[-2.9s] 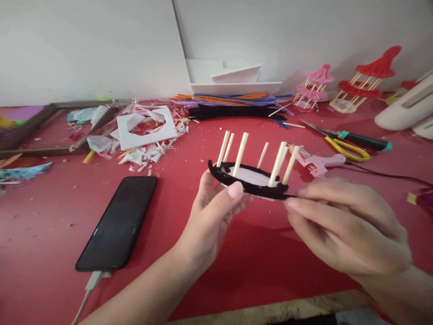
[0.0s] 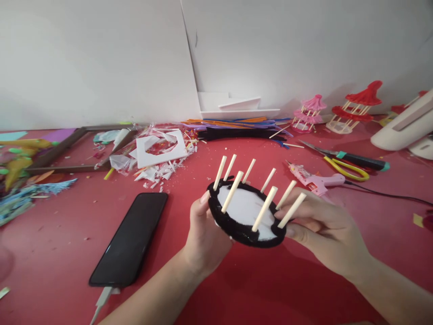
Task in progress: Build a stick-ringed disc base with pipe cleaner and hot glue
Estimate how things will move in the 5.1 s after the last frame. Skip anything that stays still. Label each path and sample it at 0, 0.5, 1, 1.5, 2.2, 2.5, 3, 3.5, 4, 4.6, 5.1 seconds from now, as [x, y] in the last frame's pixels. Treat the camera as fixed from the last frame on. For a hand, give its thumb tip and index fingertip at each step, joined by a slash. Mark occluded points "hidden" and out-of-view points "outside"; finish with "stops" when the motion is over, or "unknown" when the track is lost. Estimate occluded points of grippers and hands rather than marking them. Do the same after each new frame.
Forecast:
white disc with upright sticks and black pipe cleaner rim: [246, 210] [247, 207] [248, 203] [260, 193] [269, 176] [266, 178] [257, 189] [253, 193] [265, 176] [274, 166] [275, 165]
left hand: [210, 189]/[244, 188] [214, 186]/[249, 190] [220, 180]/[259, 196] [217, 179]/[254, 189] [252, 215]/[236, 192] [240, 206]/[234, 196] [210, 179]/[211, 185] [220, 183]/[221, 178] [236, 210]/[243, 185] [277, 265]/[264, 209] [213, 181]/[205, 156]
right hand: [280, 228]/[274, 220] [280, 228]/[275, 215] [280, 221]/[274, 214] [288, 212]/[283, 201] [294, 197]/[292, 187] [294, 199]/[284, 195] [277, 219]/[274, 220] [277, 220]/[272, 221] [288, 208]/[278, 209] [297, 193]/[282, 192] [296, 192]/[286, 192]

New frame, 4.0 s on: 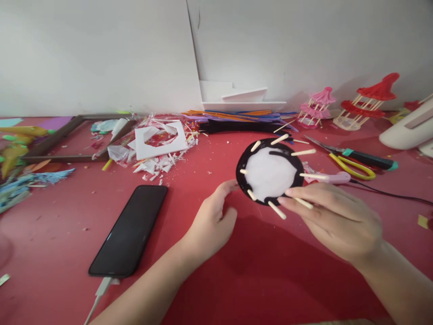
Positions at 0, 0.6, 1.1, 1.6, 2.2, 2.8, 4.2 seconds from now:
white disc with upright sticks and black pipe cleaner rim: [269, 172] [278, 162] [280, 161] [282, 160] [277, 164] [282, 162] [281, 164]
left hand: [237, 206]/[245, 181] [277, 262]/[265, 206] [213, 176]/[206, 149] [268, 227]/[269, 210] [269, 196]/[267, 181] [218, 149]/[223, 152] [207, 170]/[203, 150]
right hand: [291, 206]/[282, 208] [301, 191]/[287, 190] [300, 189]/[290, 190] [300, 188]/[290, 189] [295, 187]/[284, 184] [299, 185]/[291, 182] [299, 187]/[291, 184]

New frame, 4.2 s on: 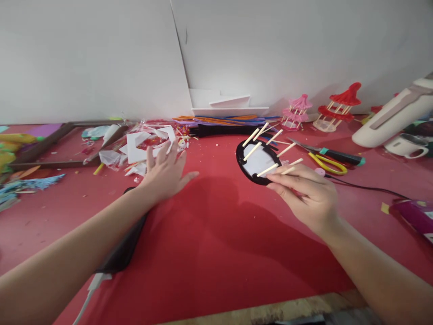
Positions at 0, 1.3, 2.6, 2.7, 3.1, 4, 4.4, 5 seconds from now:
white disc with upright sticks and black pipe cleaner rim: [258, 162] [255, 165] [253, 169] [250, 174] [239, 191] [242, 200] [244, 197] [249, 183]
left hand: [197, 172]/[193, 154] [242, 210]/[234, 175] [225, 187]/[211, 171] [228, 193]/[218, 163] [240, 217]/[224, 162] [223, 202]/[230, 192] [231, 200]/[231, 187] [230, 193]/[209, 173]
right hand: [275, 181]/[266, 178] [270, 184]/[264, 180] [270, 186]/[263, 182] [268, 193]/[262, 185] [263, 208]/[258, 198] [263, 208]/[254, 198] [264, 199]/[258, 187] [271, 184]/[266, 173]

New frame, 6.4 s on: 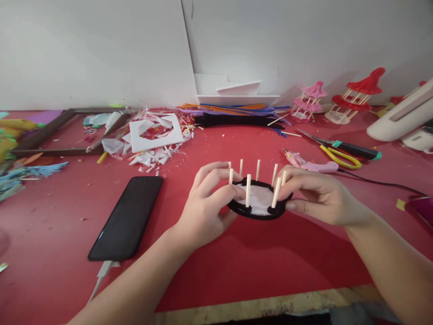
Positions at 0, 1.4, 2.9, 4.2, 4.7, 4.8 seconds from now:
white disc with upright sticks and black pipe cleaner rim: [256, 199] [242, 182] [248, 188] [248, 178] [250, 175] [251, 174]
left hand: [237, 199]/[241, 200] [230, 187]/[235, 190] [232, 193]/[238, 199] [241, 186]/[247, 175] [242, 184]/[244, 176] [240, 181]/[240, 178]
right hand: [287, 206]/[278, 203] [270, 207]/[279, 208] [273, 206]/[270, 200] [273, 195]/[273, 190] stops

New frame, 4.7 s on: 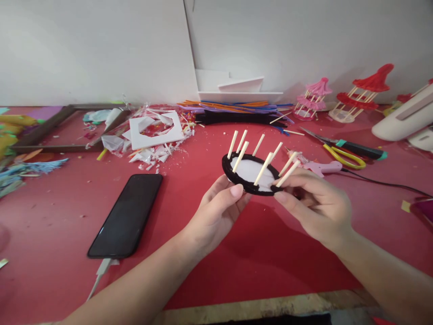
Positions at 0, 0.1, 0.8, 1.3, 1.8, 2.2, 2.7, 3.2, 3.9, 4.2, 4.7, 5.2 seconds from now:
white disc with upright sticks and black pipe cleaner rim: [252, 174] [253, 173] [260, 165] [266, 160] [266, 159] [262, 164] [256, 169] [262, 164] [264, 162] [261, 164] stops
left hand: [243, 183]/[245, 174] [242, 181]/[241, 177] [239, 179]/[238, 188] [226, 182]/[226, 193] [235, 179]/[229, 178] [232, 173]/[236, 175] [243, 181]/[244, 186] [237, 178]/[240, 183] [228, 174]/[223, 192] [227, 171]/[231, 181] [250, 191]/[250, 195] [243, 185]/[229, 181]
right hand: [276, 194]/[276, 191] [276, 193]/[276, 190] [279, 188]/[276, 186] [283, 182]/[283, 180] [283, 181]/[284, 178] [283, 181]/[284, 178] [276, 186]/[277, 184] [282, 180]/[282, 178] [283, 175]/[286, 171] [284, 179]/[285, 175] stops

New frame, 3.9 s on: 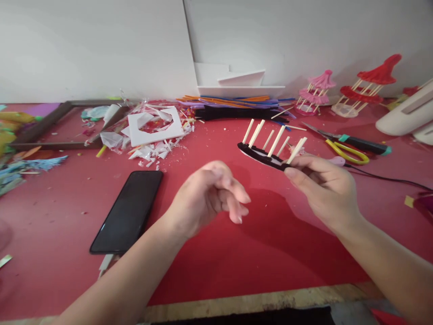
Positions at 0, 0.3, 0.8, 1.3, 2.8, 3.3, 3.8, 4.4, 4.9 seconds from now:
white disc with upright sticks and black pipe cleaner rim: [266, 157] [263, 159] [264, 158] [262, 160] [263, 160] [263, 160] [263, 160] [263, 160] [258, 164]
left hand: [229, 169]/[224, 187] [228, 167]/[232, 177] [252, 186]/[252, 190] [244, 181]/[230, 177] [248, 184]/[231, 174] [248, 188]/[227, 181] [249, 188]/[240, 167] [213, 164]/[214, 148] [238, 172]/[238, 175]
right hand: [285, 170]/[288, 167] [286, 175]/[287, 170] [286, 174]/[287, 169] [286, 174]/[287, 171] [286, 172]/[288, 169] [285, 174]/[287, 170] [285, 173]/[286, 169] [286, 173]/[287, 170] [281, 177]/[282, 174]

